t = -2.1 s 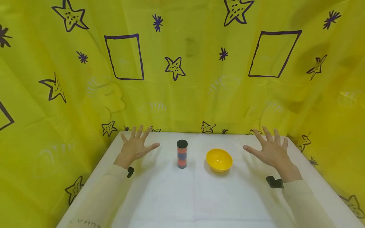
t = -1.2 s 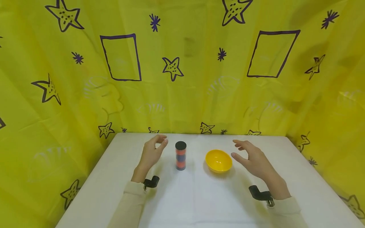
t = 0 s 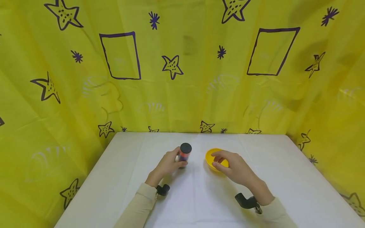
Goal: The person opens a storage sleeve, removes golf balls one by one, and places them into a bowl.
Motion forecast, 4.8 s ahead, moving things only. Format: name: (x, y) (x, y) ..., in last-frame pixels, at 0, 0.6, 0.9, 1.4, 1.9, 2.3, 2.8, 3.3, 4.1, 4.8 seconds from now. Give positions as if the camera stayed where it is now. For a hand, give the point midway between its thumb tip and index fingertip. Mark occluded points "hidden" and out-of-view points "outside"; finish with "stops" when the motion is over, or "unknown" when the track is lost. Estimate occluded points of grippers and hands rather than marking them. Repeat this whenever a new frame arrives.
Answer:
clear plastic tube: (184, 156) (191, 158) (193, 160) (194, 161) (194, 161) (193, 162) (192, 164) (187, 156) (182, 152) (183, 153)
black round cap: (186, 148) (199, 155) (205, 158) (208, 159) (209, 160) (208, 162) (206, 164) (207, 163) (196, 179) (198, 181)
orange golf ball: (184, 153) (194, 157) (199, 159) (201, 159) (201, 161) (201, 162) (199, 164) (192, 156) (188, 151) (189, 152)
blue golf ball: (183, 158) (189, 159) (191, 160) (192, 161) (192, 162) (192, 163) (190, 164) (183, 156) (179, 152) (179, 153)
orange golf ball: (183, 162) (185, 161) (185, 162) (186, 161) (185, 162) (185, 163) (184, 164) (176, 157) (172, 153) (173, 154)
left hand: (189, 159) (197, 162) (199, 163) (200, 164) (199, 165) (198, 166) (196, 167) (190, 161) (186, 155) (186, 156)
right hand: (215, 162) (211, 159) (209, 158) (209, 159) (209, 162) (208, 164) (207, 166) (209, 166) (199, 180) (201, 183)

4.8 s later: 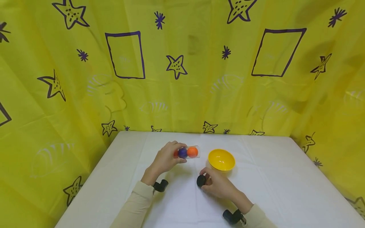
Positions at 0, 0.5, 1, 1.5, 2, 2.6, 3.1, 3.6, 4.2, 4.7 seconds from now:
orange golf ball: (192, 152) (193, 153) (193, 154) (195, 154) (197, 156) (199, 158) (200, 158) (200, 158) (208, 161) (209, 160)
blue golf ball: (182, 153) (183, 154) (183, 154) (184, 154) (186, 154) (188, 155) (189, 154) (189, 154) (196, 156) (197, 155)
orange golf ball: (176, 153) (176, 154) (177, 154) (177, 154) (179, 153) hidden hidden hidden (185, 153) (186, 153)
right hand: (203, 183) (204, 185) (205, 185) (206, 173) (208, 162) (207, 161) (207, 162) (207, 161) (207, 162) (210, 161)

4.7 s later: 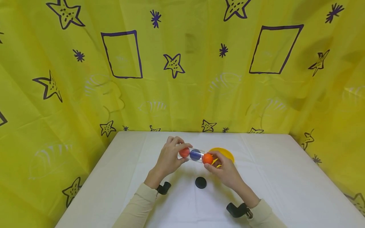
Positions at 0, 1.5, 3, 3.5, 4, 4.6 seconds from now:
orange golf ball: (208, 159) (226, 150) (223, 158) (215, 162) stops
right hand: (208, 160) (229, 151) (226, 160) (229, 155) (222, 152) (204, 156)

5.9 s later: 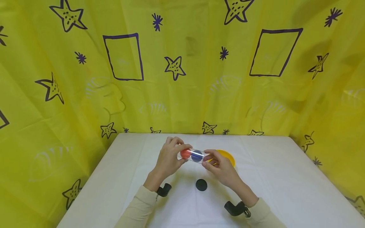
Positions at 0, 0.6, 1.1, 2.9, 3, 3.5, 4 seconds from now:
blue golf ball: (197, 156) (204, 157) (207, 158) (226, 148) (227, 148) (228, 150) (229, 153)
orange golf ball: (185, 153) (193, 154) stops
right hand: (205, 158) (206, 158) (208, 159) (229, 149) (229, 149) (231, 150) (232, 154)

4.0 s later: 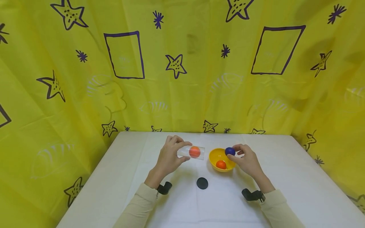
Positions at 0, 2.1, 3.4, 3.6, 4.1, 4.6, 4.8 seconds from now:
blue golf ball: (230, 152) (221, 157) stops
orange golf ball: (194, 152) (195, 153) (200, 155) (201, 155) (210, 157) (213, 156) (215, 154)
right hand: (233, 152) (233, 152) (211, 160) (210, 160) (212, 160) (214, 159) (217, 157)

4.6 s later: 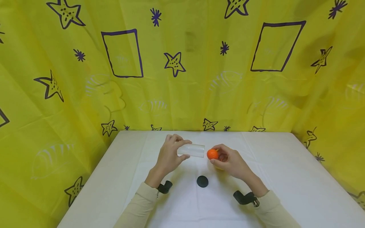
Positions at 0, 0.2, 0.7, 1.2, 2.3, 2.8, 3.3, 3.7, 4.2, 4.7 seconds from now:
orange golf ball: (213, 155) (215, 153) (225, 148) (228, 147) (231, 154) (230, 156) (227, 161) stops
right hand: (214, 157) (217, 155) (226, 150) (230, 148) (233, 156) (233, 158) (233, 157) (234, 154) (233, 151) unknown

